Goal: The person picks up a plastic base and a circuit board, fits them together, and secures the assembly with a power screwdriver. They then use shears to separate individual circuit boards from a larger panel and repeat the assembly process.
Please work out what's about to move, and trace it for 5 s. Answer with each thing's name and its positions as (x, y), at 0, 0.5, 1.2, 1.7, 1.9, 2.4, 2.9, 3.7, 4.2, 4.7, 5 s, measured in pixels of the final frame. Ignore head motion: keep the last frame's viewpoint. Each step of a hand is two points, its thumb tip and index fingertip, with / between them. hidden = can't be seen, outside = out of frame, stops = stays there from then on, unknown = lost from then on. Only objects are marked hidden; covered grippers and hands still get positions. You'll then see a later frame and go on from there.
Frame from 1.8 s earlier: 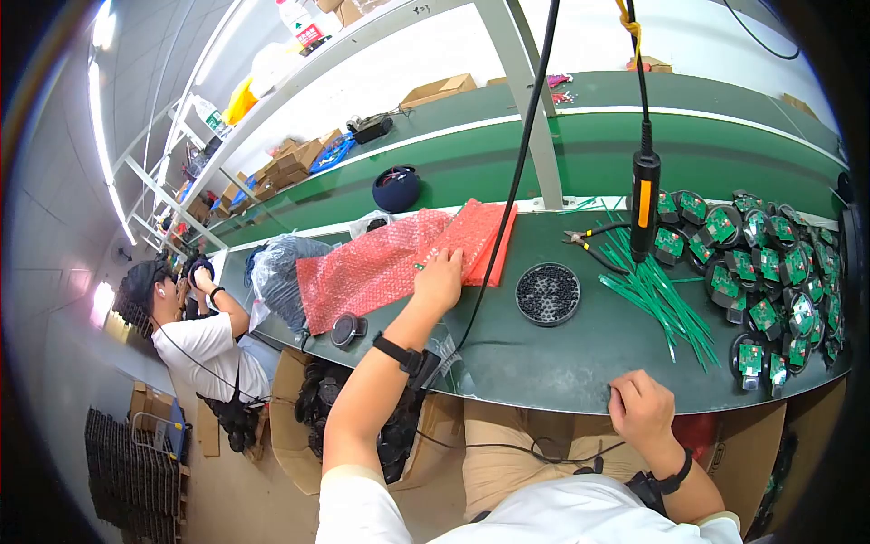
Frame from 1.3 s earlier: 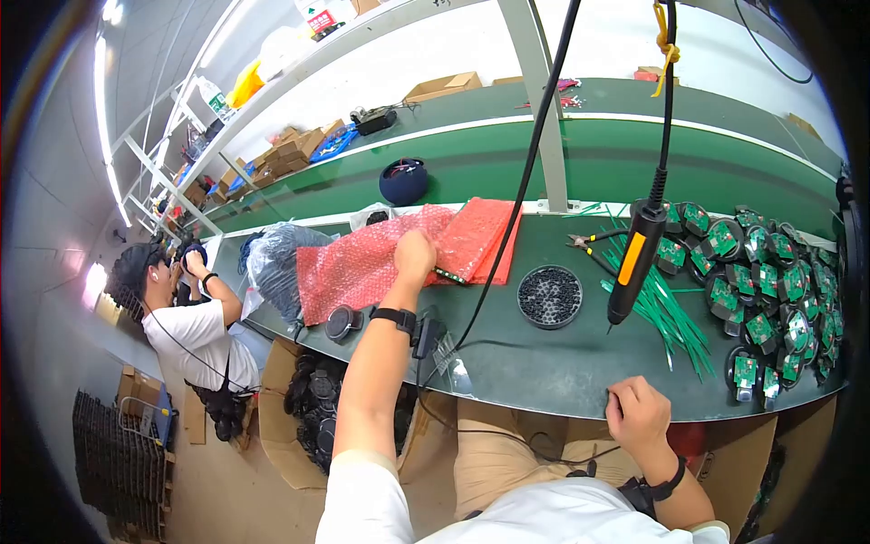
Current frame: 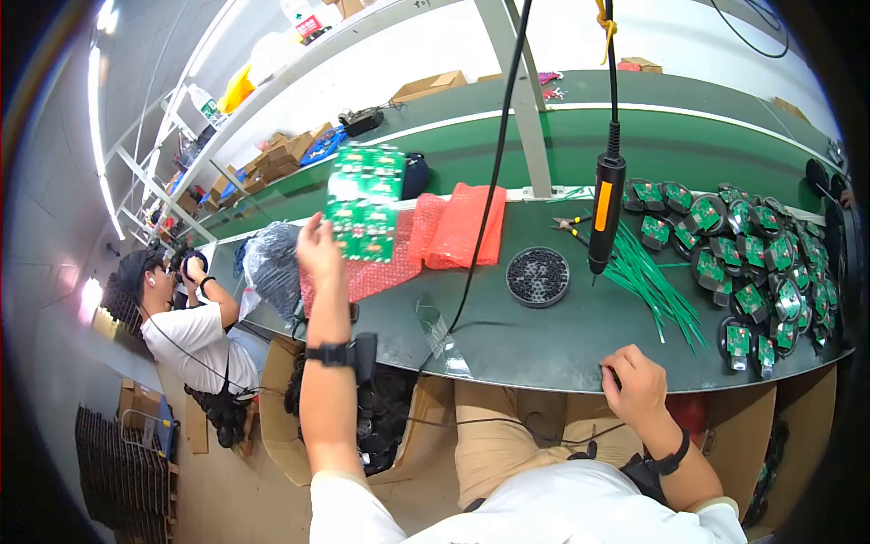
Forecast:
green circuit board panel: (363, 203) (518, 392) (531, 412) (523, 406) (528, 401) (530, 379) (533, 366) (552, 363) (557, 359) (547, 350) (548, 353)
yellow and black cutting pliers: (574, 224) (574, 224) (574, 224) (660, 209) (714, 200) (625, 408) (608, 423) (615, 427) stops
left hand: (327, 221)/(320, 212) (463, 427)/(467, 407) (500, 420)/(505, 407) (510, 418)/(509, 397) (519, 415)/(513, 393) (530, 408)/(507, 377) (536, 394)/(510, 361) (545, 388)/(527, 357) (551, 385)/(533, 350) (545, 380)/(521, 347) (550, 383)/(522, 346)
right hand: (609, 371)/(609, 366) (537, 408)/(544, 365) (626, 240)/(628, 239) (631, 184)/(636, 187) (738, 223)/(720, 237) (612, 443)/(622, 390) (597, 444)/(597, 423) (603, 450)/(600, 437) (607, 448)/(603, 429) (613, 436)/(604, 422) (611, 433)/(609, 426)

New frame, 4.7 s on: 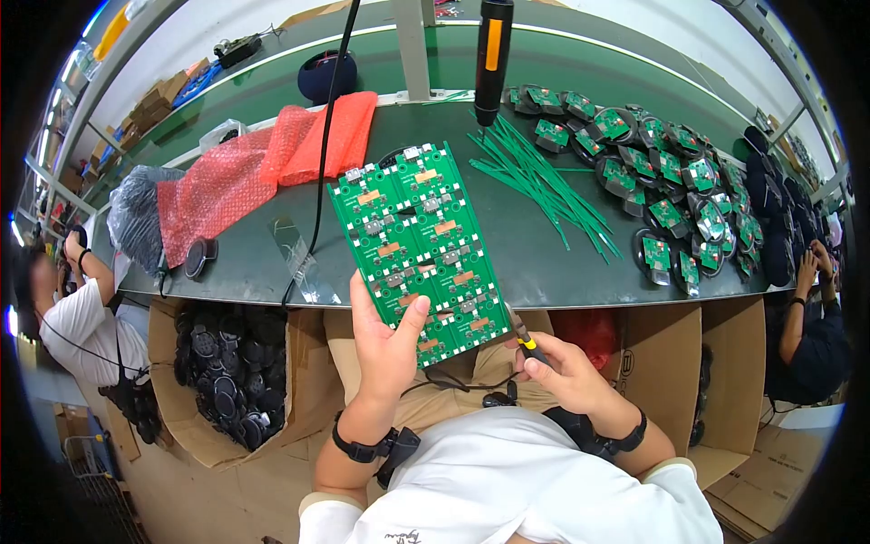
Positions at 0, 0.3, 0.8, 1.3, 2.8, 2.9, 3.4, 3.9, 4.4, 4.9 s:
green circuit board panel: (419, 253) (421, 256) (443, 267) (436, 268) (456, 290) (454, 294) (463, 307) (476, 318) stops
yellow and black cutting pliers: (526, 343) (528, 344) (529, 358) (529, 331) (534, 321) (531, 325) (534, 309) (544, 311) (543, 306) (548, 299)
left hand: (424, 296)/(388, 256) (430, 298)/(389, 254) (434, 297)/(410, 258) (437, 309)/(404, 266) (416, 309)/(423, 278) (408, 299)/(426, 275) (417, 304)/(438, 286) (422, 304)/(454, 295) (425, 307)/(454, 295) (429, 318)/(456, 302)
right hand: (523, 361)/(509, 344) (520, 358)/(516, 350) (523, 366)/(513, 381) (519, 342)/(513, 327) (525, 329)/(520, 329) (522, 336)/(513, 336) (530, 316)/(516, 328) (548, 315)/(523, 335) (540, 311)/(514, 311) (541, 306)/(531, 313)

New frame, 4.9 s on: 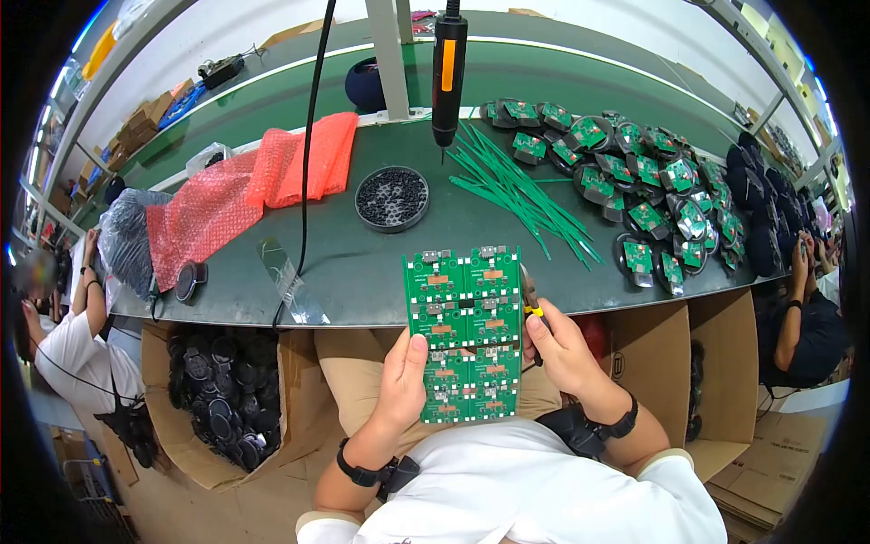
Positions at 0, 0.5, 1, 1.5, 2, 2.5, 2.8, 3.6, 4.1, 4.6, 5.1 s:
green circuit board panel: (464, 336) (449, 334) (456, 380) (442, 336) (399, 293) (401, 289) (410, 288) (419, 290) (427, 301) (435, 309) (441, 319)
yellow and black cutting pliers: (533, 309) (553, 253) (537, 253) (555, 286) (512, 323) (508, 351) (510, 352) (502, 342) (500, 353) (503, 331) (505, 330)
thin green edge strip: (521, 333) (550, 305) hidden hidden hidden hidden hidden hidden hidden hidden hidden
thin green edge strip: hidden hidden hidden hidden hidden hidden hidden hidden (475, 297) (485, 297) (498, 315)
left hand: (419, 333)/(444, 317) (405, 319)/(435, 311) (426, 351)/(455, 353) (376, 338)/(427, 314) (407, 326)/(374, 286) (405, 317)/(377, 274) (407, 310)/(359, 259) (416, 318)/(389, 271) (419, 323)/(397, 276) (427, 333)/(403, 285) (435, 335)/(416, 286)
right hand: (527, 315)/(517, 323) (547, 265)/(542, 280) (516, 282)/(519, 271) (526, 310)/(532, 293) (497, 337)/(493, 326) (498, 366)/(495, 356) (496, 364)/(502, 359) (489, 353)/(485, 349) (497, 357)/(479, 370) (494, 335)/(489, 350) (508, 325)/(493, 345)

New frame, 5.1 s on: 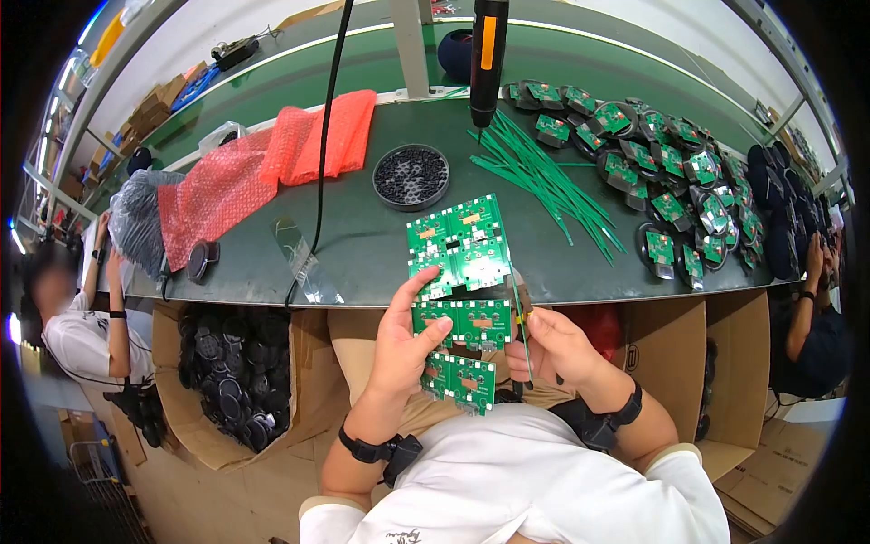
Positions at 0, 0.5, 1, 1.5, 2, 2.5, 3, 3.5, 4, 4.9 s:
green circuit board panel: (459, 302) (471, 326) (472, 341) (454, 350) (385, 218) (242, 202) (263, 211) stops
yellow and black cutting pliers: (525, 316) (535, 298) (537, 325) (543, 313) (555, 311) (560, 321) (552, 319) (537, 322) (533, 329) (509, 118)
small green circuit board: hidden hidden hidden (512, 242) (524, 242) (524, 251) (504, 254) (489, 278) (490, 283) (414, 238)
small green circuit board: hidden hidden hidden (476, 221) (478, 229) (474, 239) (444, 255) (430, 284) (435, 288) (375, 249)
thin green edge strip: (518, 299) (532, 327) (527, 346) (546, 328) (553, 338) (552, 340) (535, 335) (521, 337) (525, 353) hidden
left hand: (452, 318)/(435, 266) (466, 345)/(450, 295) (461, 362)/(456, 314) (448, 350)/(439, 301) (367, 209)/(350, 183) (239, 207)/(231, 189) (245, 185)/(228, 175) (445, 281)/(438, 249) (445, 287)/(443, 260) (394, 260)/(375, 226)
right hand: (528, 311)/(512, 331) (533, 301)/(514, 319) (535, 323)/(524, 347) (554, 306)/(535, 333) (564, 308)/(544, 327) (564, 317)/(546, 335) (543, 323)/(540, 343) (524, 332)/(520, 330) (530, 331)/(516, 347) (509, 130)/(528, 118)

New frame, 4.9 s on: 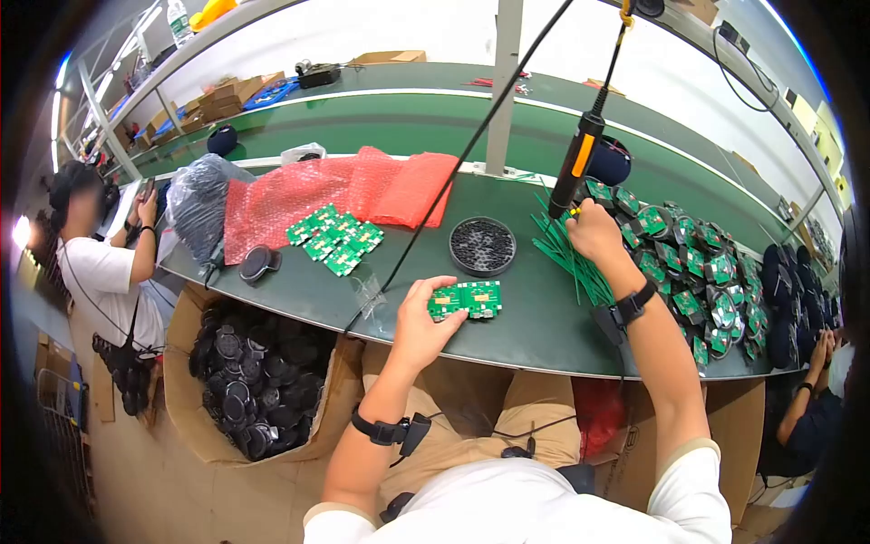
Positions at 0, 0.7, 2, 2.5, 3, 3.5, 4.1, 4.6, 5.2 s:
yellow and black cutting pliers: (572, 212) (533, 208) (519, 208) stops
black round plastic base: (258, 264) (258, 264) (258, 264) (258, 264) (266, 256) (533, 328) (523, 337) (515, 321) (524, 336)
small green circuit board: (483, 299) (481, 299) (556, 326) (553, 332) (545, 327) (560, 318) (575, 304) (561, 314) (538, 316)
small green circuit board: (446, 302) (443, 302) (365, 274) (376, 236) stops
left hand: (461, 314)/(452, 282) (454, 304)/(449, 281) (380, 283)/(368, 255) (319, 225)/(298, 208) (288, 259)/(249, 231) (492, 327)/(495, 290) (505, 327)/(524, 312) (516, 353)/(507, 307) (528, 354)/(528, 289)
right hand: (568, 221)/(585, 213) (529, 222)/(538, 208) (547, 318)/(549, 309) (544, 331)/(546, 321) (542, 332)/(552, 304) (549, 327)/(559, 300) (568, 306)/(582, 286) (557, 313)/(569, 297) (542, 312)/(548, 301)

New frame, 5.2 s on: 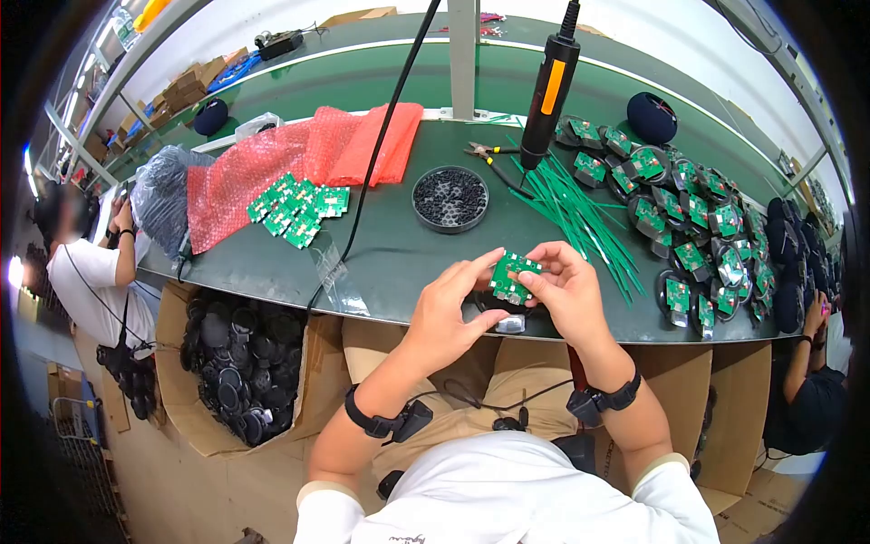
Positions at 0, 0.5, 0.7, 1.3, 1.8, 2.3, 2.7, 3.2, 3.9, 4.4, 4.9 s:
black round plastic base: (500, 302) (505, 300) (506, 300) (505, 293) (505, 286) (512, 289) stops
left hand: (504, 323)/(498, 248) (511, 318)/(526, 258) (503, 313)/(515, 262) (494, 337)/(506, 285) (495, 310)/(496, 274) (505, 299)/(505, 270) (503, 295)/(509, 265) (499, 294)/(507, 262) (493, 296)/(505, 271) (508, 306)/(506, 279) (509, 303)/(509, 281)
right hand: (520, 273)/(527, 258) (526, 275)/(514, 260) (523, 277)/(517, 256) (518, 291)/(516, 271) (526, 304)/(520, 276) (521, 297)/(520, 272) (523, 297)/(523, 271) (519, 300)/(519, 273) (521, 302)/(517, 276) (523, 301)/(518, 277) (523, 302)/(523, 280)

